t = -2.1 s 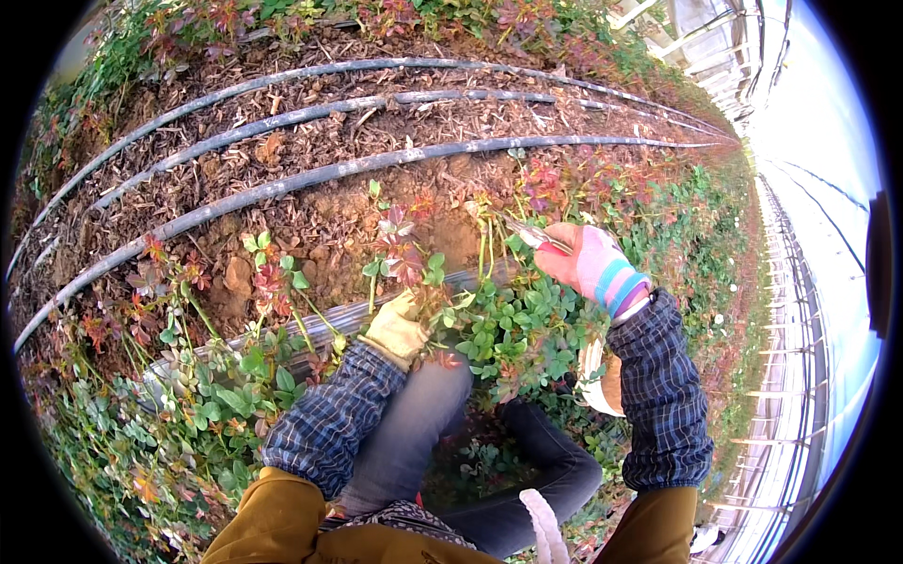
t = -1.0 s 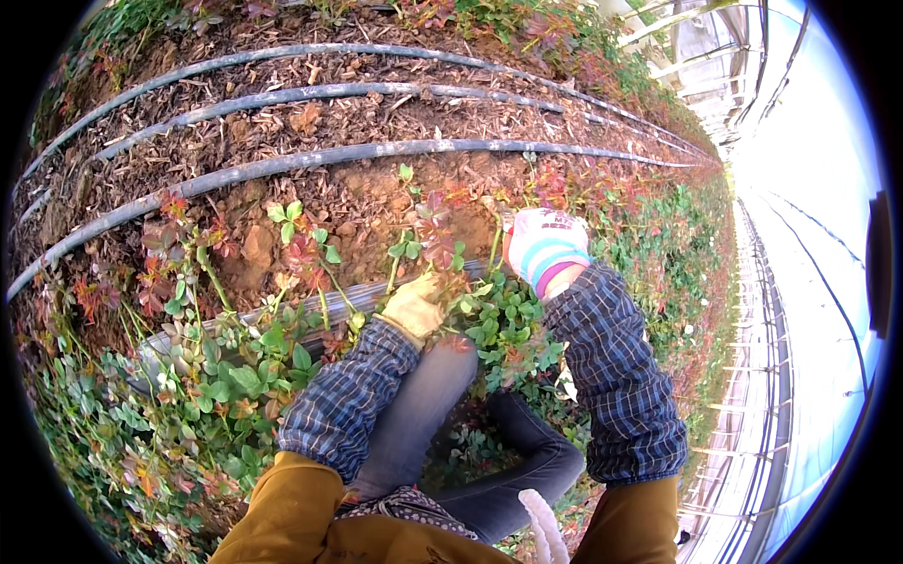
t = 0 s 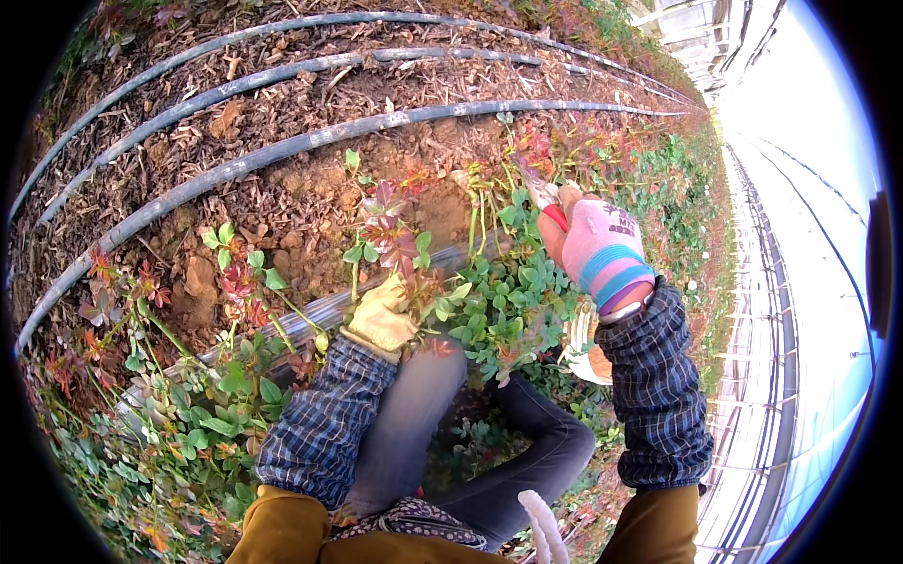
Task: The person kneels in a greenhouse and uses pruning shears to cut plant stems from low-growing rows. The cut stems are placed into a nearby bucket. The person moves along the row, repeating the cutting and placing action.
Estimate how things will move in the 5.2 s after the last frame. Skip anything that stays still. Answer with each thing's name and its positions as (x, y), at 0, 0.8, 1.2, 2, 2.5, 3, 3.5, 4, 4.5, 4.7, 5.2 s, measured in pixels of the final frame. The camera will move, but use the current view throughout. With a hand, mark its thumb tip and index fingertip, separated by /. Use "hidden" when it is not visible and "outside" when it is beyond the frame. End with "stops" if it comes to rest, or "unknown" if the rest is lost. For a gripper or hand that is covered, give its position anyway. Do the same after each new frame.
red-handled pruning shears: (545, 199) (524, 185) (525, 188) (525, 187) (517, 184) (518, 159) (536, 237) (485, 295) (528, 297) (555, 279) (521, 217)
bunch of leafy rose cuttings: (427, 296) (410, 302) (406, 305) (417, 302) (426, 303) (412, 299) (392, 296) (378, 280) (489, 306) (495, 317) (497, 312)
left hand: (396, 278)/(418, 263) (378, 279)/(402, 266) (375, 279)/(397, 264) (385, 278)/(406, 267) (393, 282)/(413, 267) (388, 285)/(403, 266) (374, 270)/(403, 266) (402, 272)/(393, 259) (491, 292)/(489, 274) (502, 295)/(499, 288) (490, 281)/(504, 281)
right hand: (548, 220)/(567, 209) (545, 208)/(548, 172) (547, 210)/(550, 172) (552, 205)/(550, 172) (550, 195)/(543, 177) (534, 174)/(543, 162) (541, 256)/(549, 234) (479, 323)/(496, 293) (532, 321)/(521, 299) (563, 297)/(550, 283) (536, 231)/(525, 231)

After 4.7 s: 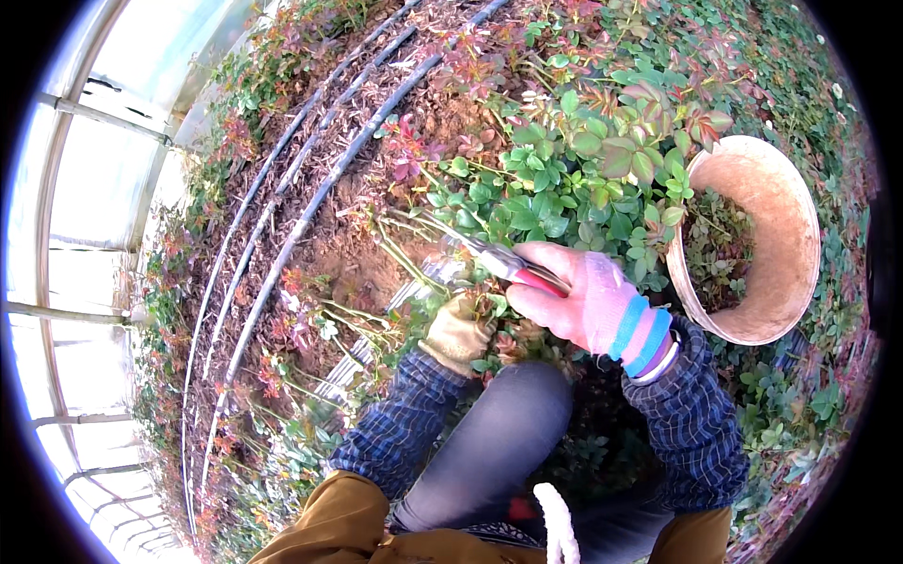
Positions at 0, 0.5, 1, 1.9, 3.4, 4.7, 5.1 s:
red-handled pruning shears: (505, 264) (407, 226) (394, 221) (528, 210) (657, 488) (739, 436) (709, 424)
plastic bucket with cream interior: (742, 240) (742, 240) (742, 240) (742, 240) (791, 353) (736, 243) (736, 243)
bunch of leafy rose cuttings: (505, 327) (511, 319) (508, 317) (524, 319) hidden hidden hidden
left hand: (490, 302)/(512, 285) (482, 288)/(516, 274) (482, 292)/(516, 275) (513, 325)/(519, 295) (768, 443)/(774, 423) (702, 394)/(717, 380) (690, 389)/(691, 390)
right hand: (513, 289)/(523, 264) (418, 234)/(449, 225) (401, 229)/(438, 223) (524, 237)/(549, 204) (645, 497)/(655, 492) (723, 451)/(739, 441) (700, 435)/(705, 430)

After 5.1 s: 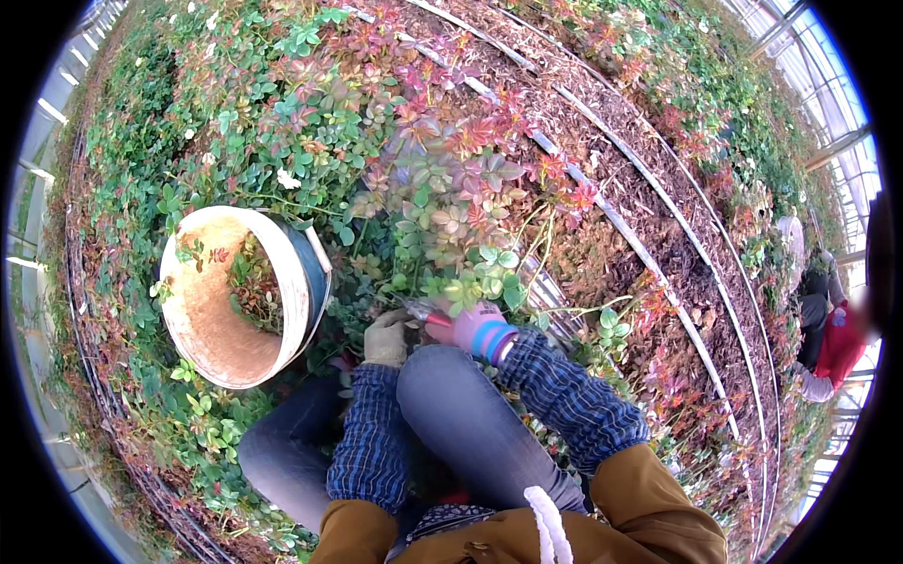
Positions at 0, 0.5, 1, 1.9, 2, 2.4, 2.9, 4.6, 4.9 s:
red-handled pruning shears: (426, 313) (414, 287) (384, 337) hidden hidden hidden hidden hidden hidden
leafy red-green rose stem: (466, 166) (466, 166) (466, 166) (466, 166) (466, 166) (466, 166) (466, 147) (390, 132) (401, 114)
left hand: (395, 321)/(401, 315) (417, 265)/(427, 250) (362, 307)/(364, 306) (423, 291)/(411, 292) (422, 293)/(409, 292) (426, 290)/(416, 287) (425, 288)/(417, 284) (422, 291)/(413, 291) (422, 291)/(412, 289)
right hand: (430, 331)/(438, 311) (437, 323)/(457, 264) (454, 240)/(458, 227) (456, 214)/(456, 207) (459, 209)/(458, 197) (497, 199)/(492, 183) (499, 180)/(499, 168) (449, 132)/(455, 132) (453, 125)/(463, 119)

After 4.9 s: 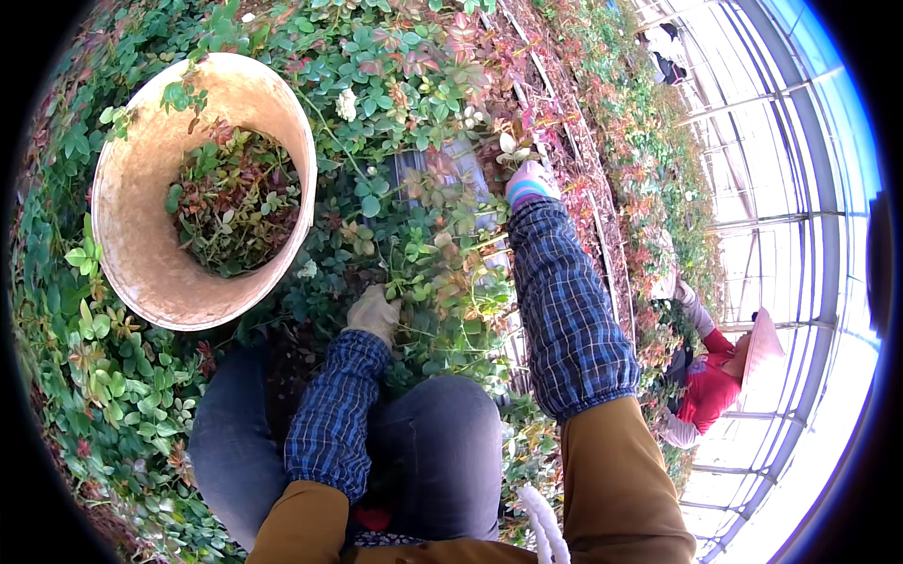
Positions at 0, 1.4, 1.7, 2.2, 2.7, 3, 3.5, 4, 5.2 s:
red-handled pruning shears: hidden (312, 332) (337, 359) (546, 413) (630, 487) (590, 508) (548, 506) (543, 499) (530, 511)
leafy red-green rose stem: (508, 144) (464, 220) (544, 485) stops
left hand: (399, 300)/(385, 291) (311, 280)/(318, 267) (322, 339)/(333, 291) (598, 396)/(591, 362) (659, 476)/(648, 465) (609, 487)/(605, 489) (540, 458)/(533, 446) (537, 466)/(535, 450) (538, 460)/(537, 452)
right hand: (518, 176)/(524, 176) (372, 245)/(392, 148) (708, 426)/(713, 407) (642, 539)/(651, 537) (705, 490)/(720, 473) (558, 549)/(596, 496) (552, 511)/(540, 501) (547, 504)/(535, 495) (529, 528)/(529, 507)

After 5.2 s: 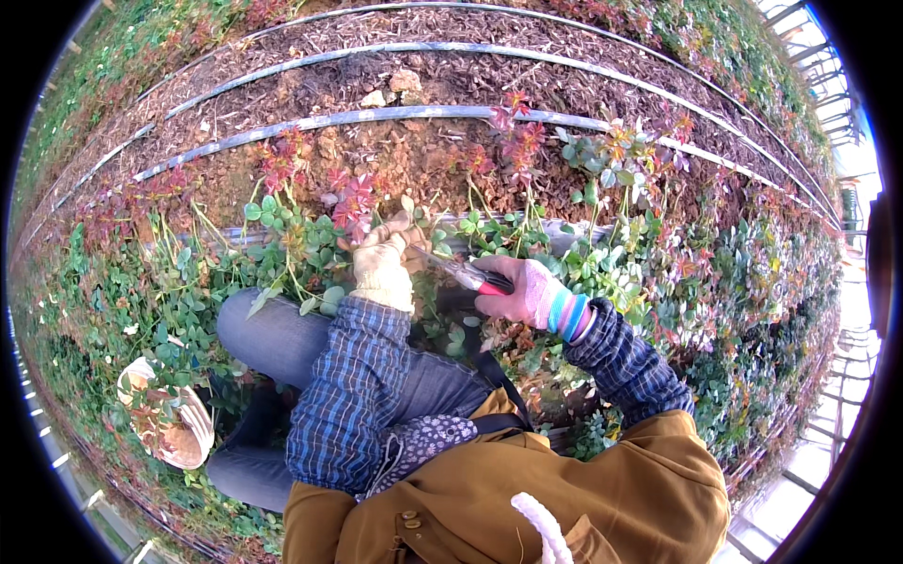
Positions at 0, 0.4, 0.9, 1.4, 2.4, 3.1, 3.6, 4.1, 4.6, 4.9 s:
red-handled pruning shears: (468, 275) (490, 212) (495, 207) (490, 201) (497, 178) (393, 249) (404, 258) (405, 254) (408, 244) (405, 242)
small reddish rose shoots: (354, 204) (354, 204) (354, 204) (354, 204) (354, 204) (354, 204) (354, 204) (317, 232) stops
left hand: (401, 225)/(402, 216) (402, 234)/(401, 220) (405, 237)/(405, 220) (410, 236)/(409, 218) (382, 239)/(381, 227) (337, 211)/(317, 199) (364, 221)/(338, 189) (325, 225)/(325, 222) stops
right hand: (481, 302)/(480, 264) (490, 238)/(504, 204) (501, 234)/(512, 195) (498, 229)/(506, 191) (498, 203)/(510, 186) (392, 269)/(399, 264) (399, 276)/(404, 262) (410, 266)/(409, 273) (410, 252)/(411, 261) (408, 260)/(420, 248)

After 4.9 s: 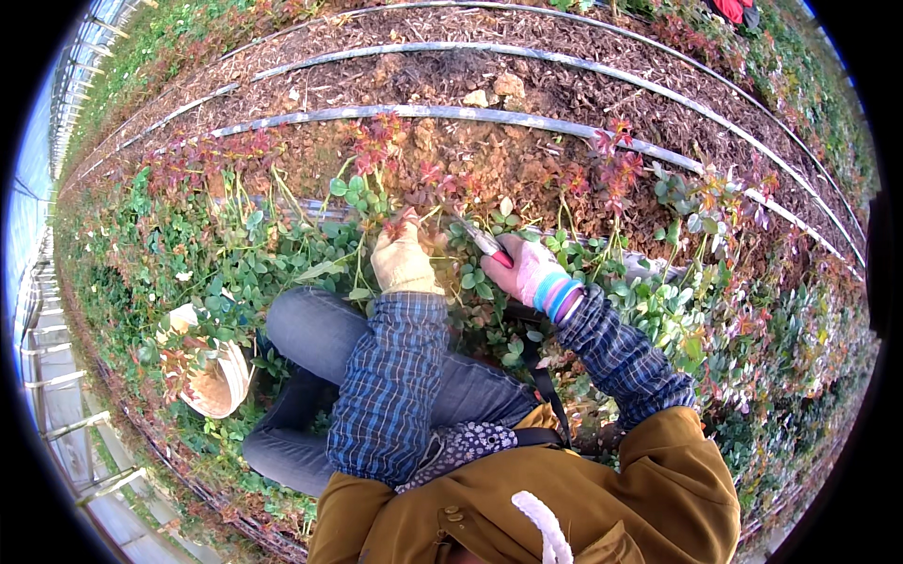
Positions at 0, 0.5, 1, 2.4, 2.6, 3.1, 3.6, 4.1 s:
red-handled pruning shears: (487, 245) (474, 241) (480, 257) (476, 255) (477, 254) (501, 266) (487, 259) (513, 286)
small reddish rose shoots: (399, 223) (386, 228) (372, 204) (369, 210) (370, 209) (371, 210) (379, 210) (371, 212)
left hand: (408, 215)/(409, 210) (406, 229)/(411, 232) (379, 212)/(386, 202) (364, 213)/(368, 204) stops
right hand: (487, 264)/(500, 254) (502, 265)/(502, 228) (470, 280)/(492, 263) (457, 275)/(482, 258) (458, 271)/(475, 262) (487, 286)/(489, 286) (476, 264)/(475, 275) (511, 275)/(497, 278)

